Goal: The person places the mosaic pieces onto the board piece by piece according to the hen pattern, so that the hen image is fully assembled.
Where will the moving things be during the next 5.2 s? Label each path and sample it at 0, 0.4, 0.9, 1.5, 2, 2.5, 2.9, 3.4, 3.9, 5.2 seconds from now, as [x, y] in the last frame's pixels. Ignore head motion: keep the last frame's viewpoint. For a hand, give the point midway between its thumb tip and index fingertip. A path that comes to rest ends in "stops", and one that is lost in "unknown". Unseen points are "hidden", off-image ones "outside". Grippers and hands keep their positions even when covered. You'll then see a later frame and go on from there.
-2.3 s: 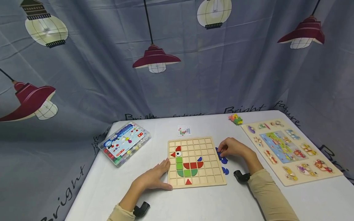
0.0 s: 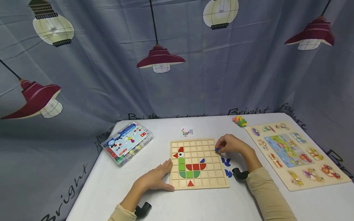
blue semicircle mosaic piece: [217, 150] [210, 153] stops
right hand: [222, 151] [214, 154] [211, 156] [211, 156] [211, 155] [217, 154] [224, 157] [228, 163] stops

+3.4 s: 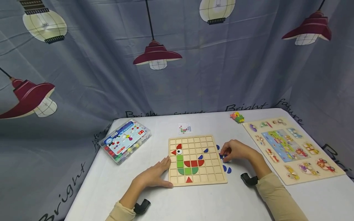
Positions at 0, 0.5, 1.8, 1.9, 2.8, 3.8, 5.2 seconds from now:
blue semicircle mosaic piece: [225, 160] [225, 159] [225, 155] [225, 156] [226, 155] [227, 154] [207, 156]
right hand: [226, 159] [229, 160] [229, 158] [229, 158] [230, 158] [232, 157] [211, 158]

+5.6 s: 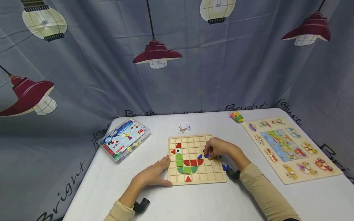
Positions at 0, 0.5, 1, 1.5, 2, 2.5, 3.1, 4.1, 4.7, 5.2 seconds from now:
right hand: [211, 158] [210, 158] [210, 158] [211, 158] [222, 154] [223, 157] [224, 156] [228, 158] [228, 158] [226, 158]

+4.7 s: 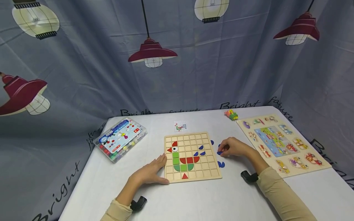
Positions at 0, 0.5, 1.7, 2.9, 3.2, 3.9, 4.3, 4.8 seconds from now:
blue semicircle mosaic piece: [220, 153] [217, 153] [204, 160] stops
right hand: [223, 155] [221, 155] [208, 162] [208, 162] [208, 162] [216, 159] [224, 167] [229, 169]

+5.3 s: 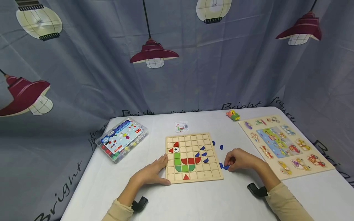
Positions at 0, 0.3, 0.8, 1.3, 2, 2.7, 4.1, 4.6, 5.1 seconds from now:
blue semicircle mosaic piece: [226, 168] [226, 167] [221, 160] [211, 148] stops
right hand: [231, 170] [231, 170] [226, 162] [216, 150] [213, 149] [213, 148] [224, 158] [224, 167] [224, 166]

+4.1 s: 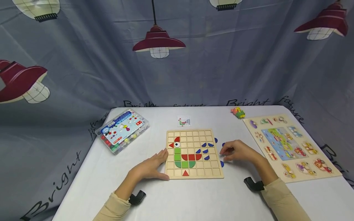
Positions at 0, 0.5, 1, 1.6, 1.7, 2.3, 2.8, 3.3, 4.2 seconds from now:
blue semicircle mosaic piece: [222, 164] [222, 165] [223, 163] [224, 159] [225, 158] [227, 159] [227, 159] [226, 159] [219, 154]
right hand: [226, 158] [225, 166] [226, 165] [226, 161] [226, 161] [230, 162] [231, 163] [231, 162] [224, 157]

